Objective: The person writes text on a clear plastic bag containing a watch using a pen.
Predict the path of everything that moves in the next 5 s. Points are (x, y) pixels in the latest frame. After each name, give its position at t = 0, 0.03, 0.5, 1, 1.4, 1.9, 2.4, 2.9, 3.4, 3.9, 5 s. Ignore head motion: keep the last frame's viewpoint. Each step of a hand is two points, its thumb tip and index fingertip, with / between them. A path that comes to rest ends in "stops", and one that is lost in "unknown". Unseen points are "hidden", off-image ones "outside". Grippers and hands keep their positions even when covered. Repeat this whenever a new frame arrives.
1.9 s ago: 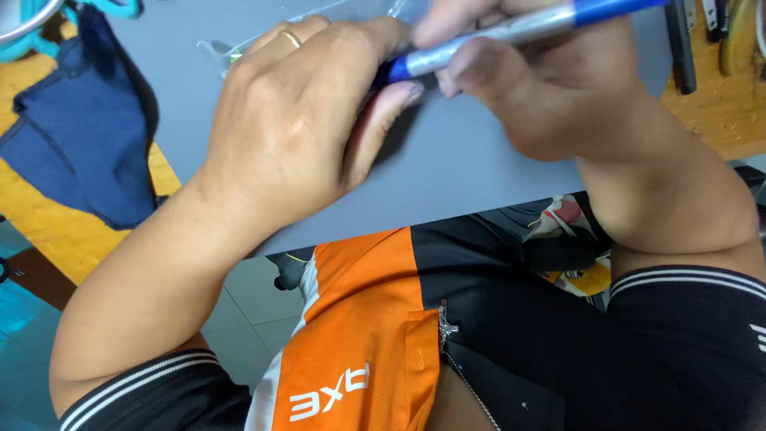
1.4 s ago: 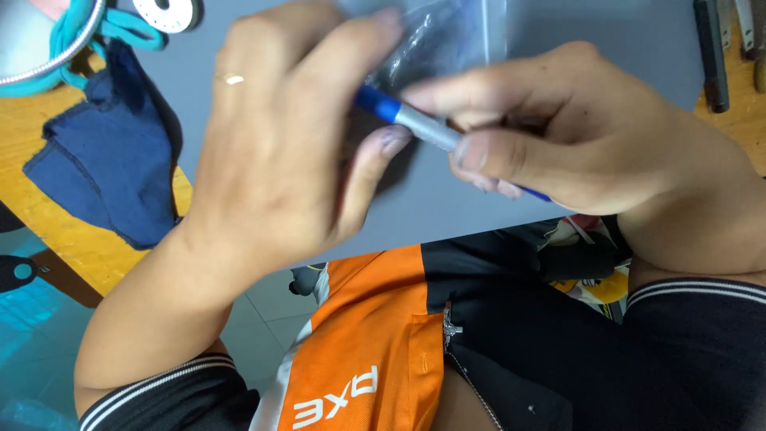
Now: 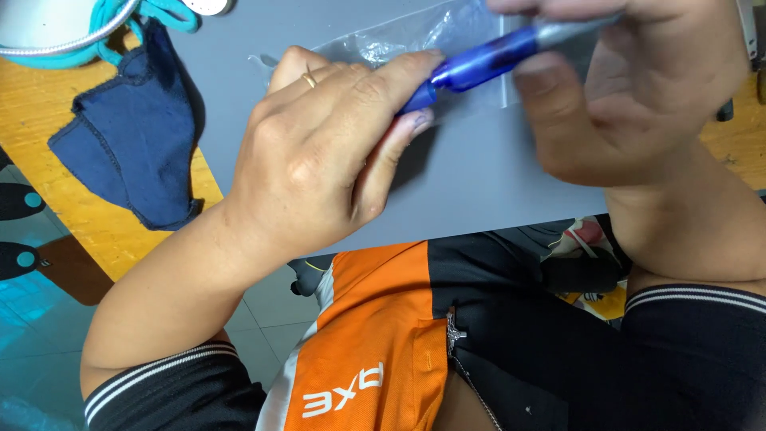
blue and silver marker pen: (527, 43) (518, 49) (505, 55) (627, 38) (598, 39) (591, 32) (578, 5) (570, 45) (573, 44) (578, 43) (561, 42)
clear plastic bag containing a watch: (395, 54) (395, 54) (395, 54) (395, 54) (395, 79) (394, 60) (386, 69) (377, 51) stops
left hand: (417, 109)/(427, 65) (417, 107)/(427, 63) (422, 109)/(428, 60) (469, 170)/(440, 82) (477, 144)/(462, 93) (476, 137)/(457, 70) (468, 144)/(452, 71) (443, 105)/(449, 68) (444, 104)/(453, 69) (440, 104)/(453, 67) (436, 98)/(452, 68)
right hand: (532, 48)/(548, 9) (525, 53)/(542, 14) (500, 73)/(502, 35) (611, 6)/(614, 15) (535, 30)/(481, 20) (478, 35)/(475, 3) outside/(465, 7) (456, 39)/(479, 13) (467, 33)/(487, 22) (472, 26)/(490, 20) (444, 18)/(472, 43)

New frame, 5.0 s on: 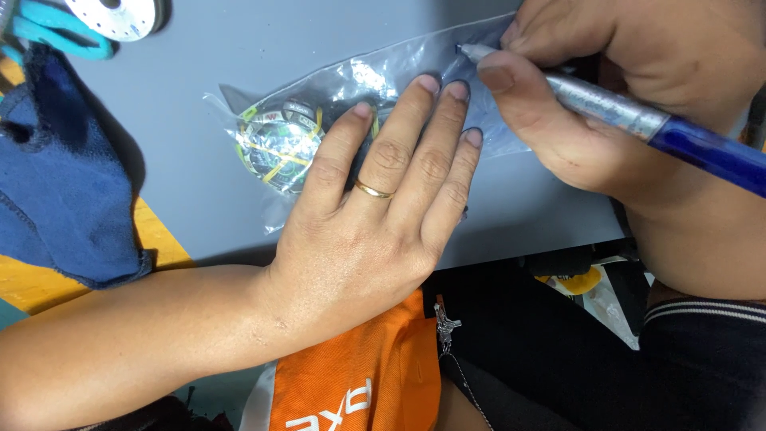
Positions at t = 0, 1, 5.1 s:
blue and silver marker pen: (640, 121) (651, 111) (672, 81)
left hand: (452, 169)/(474, 124) (458, 175)/(477, 121) (468, 182)/(475, 114)
right hand: (470, 56)/(504, 90) (500, 36)/(522, 67) (553, 19)/outside

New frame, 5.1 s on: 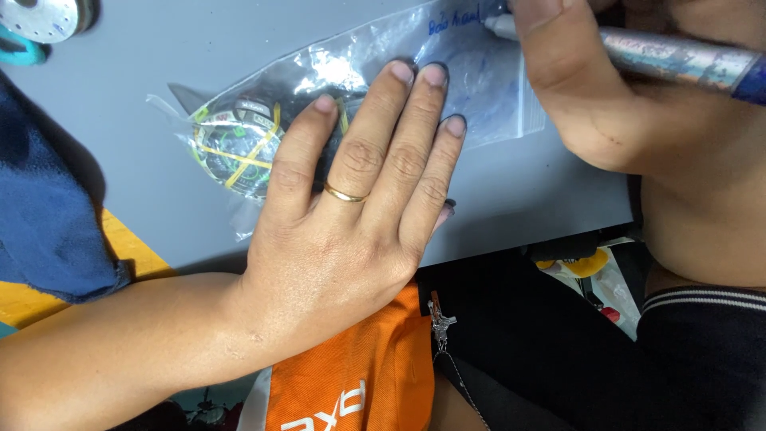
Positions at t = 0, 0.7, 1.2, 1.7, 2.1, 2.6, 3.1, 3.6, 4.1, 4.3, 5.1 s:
blue and silver marker pen: (682, 62) (687, 68) (705, 61) (683, 131) (624, 120) (617, 130) (633, 120) (635, 115) (636, 110) (638, 107) (642, 101)
left hand: (453, 186)/(458, 110) (445, 183)/(455, 121) (437, 159)/(458, 119) (441, 173)/(461, 128) (444, 153)/(436, 125) (445, 156)/(443, 126) (443, 158)/(440, 128) (440, 159)/(447, 124) (440, 160)/(451, 120) (442, 151)/(449, 117) (440, 160)/(449, 118)
right hand: outside (565, 29)/(567, 2) (556, 3)/(575, 60) (509, 55)/(538, 58) (472, 74)/(492, 66) (462, 70)/(481, 66) (459, 69)/(481, 72) (482, 60)/(500, 75) (483, 58)/(502, 59) (481, 53)/(500, 55) (500, 67)/(516, 53)

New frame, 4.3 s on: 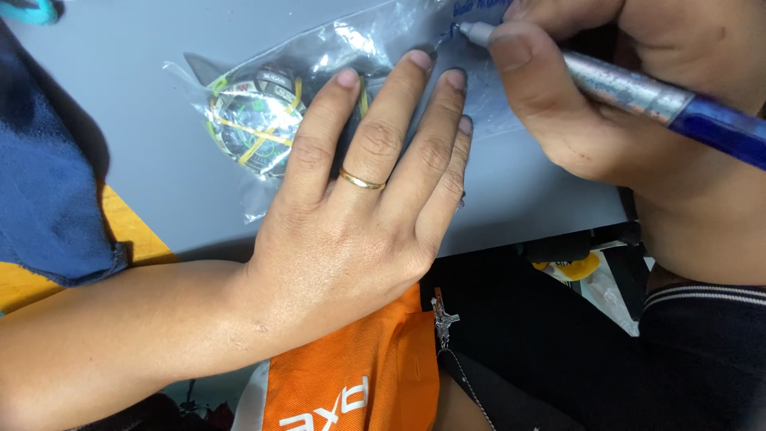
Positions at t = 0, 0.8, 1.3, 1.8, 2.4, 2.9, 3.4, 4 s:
blue and silver marker pen: (652, 99) (657, 94) (659, 95) (690, 70) (679, 80) (672, 85) (678, 76) (687, 59)
clear plastic bag containing a watch: (371, 80) (369, 80) (370, 79) (369, 83) (362, 84) (358, 82) stops
left hand: (458, 140)/(465, 106) (456, 148)/(465, 108) (459, 150)/(466, 105) (456, 143)/(461, 108) (445, 148)/(460, 109) (442, 146)/(453, 109) (447, 147)/(453, 111) (443, 154)/(450, 111)
right hand: (498, 44)/(516, 47) (517, 58)/(533, 45) (511, 57)/(528, 35) (515, 51)/(529, 22) (521, 47)/(532, 16) (514, 40)/(518, 6) (527, 33)/outside (534, 22)/outside

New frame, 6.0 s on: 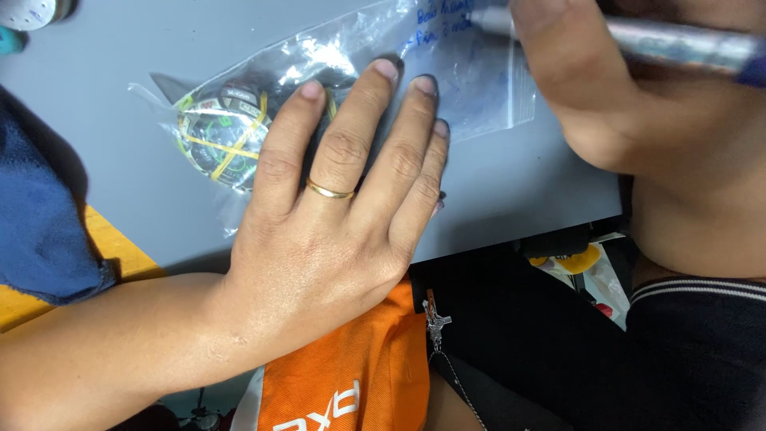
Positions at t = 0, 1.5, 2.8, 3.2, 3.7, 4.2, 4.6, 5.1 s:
blue and silver marker pen: (682, 46) (616, 104) (622, 97) (611, 106) (621, 99) (627, 96) (625, 92) (688, 29)
clear plastic bag containing a watch: (339, 93) (327, 86) (315, 88) (315, 90) (313, 89) (311, 89) (309, 91) (338, 107)
left hand: (430, 157)/(438, 117) (412, 156)/(425, 109) (404, 151)/(414, 109) (406, 149)/(417, 111) (404, 150)/(415, 111) (400, 152)/(416, 114) (398, 152)/(411, 114) (444, 174)/(441, 132)
right hand: (585, 4)/outside (539, 15)/outside (522, 9)/outside (528, 20)/outside (522, 10)/outside (519, 3)/outside outside (575, 38)/outside

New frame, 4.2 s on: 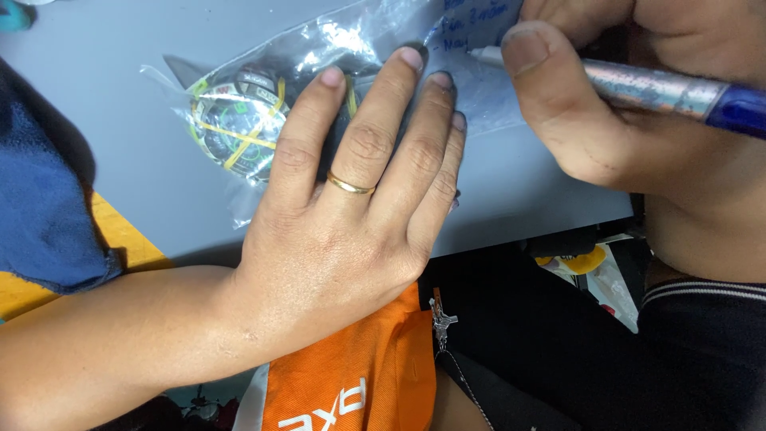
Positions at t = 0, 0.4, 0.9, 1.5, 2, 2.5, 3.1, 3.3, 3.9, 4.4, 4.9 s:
blue and silver marker pen: (670, 93) (669, 90) (735, 27) outside outside (742, 102) (739, 106) (758, 92) (751, 90) (750, 90) (762, 92)
clear plastic bag containing a watch: (358, 80) (355, 82) (386, 98) (392, 84) (390, 74) (386, 75) stops
left hand: (444, 145)/(459, 107) (442, 144)/(454, 107) (488, 167)/(485, 125) (469, 169)/(522, 90) (484, 152)/(513, 86) (485, 142)/(509, 87) stops
right hand: outside outside (616, 34)/outside (573, 89)/(608, 41) (567, 56)/(601, 27) (548, 33)/(593, 94) (549, 37)/(577, 89) (577, 17)/(600, 68) (567, 11)/(601, 76) (584, 15)/(599, 47) (589, 16)/(600, 45)

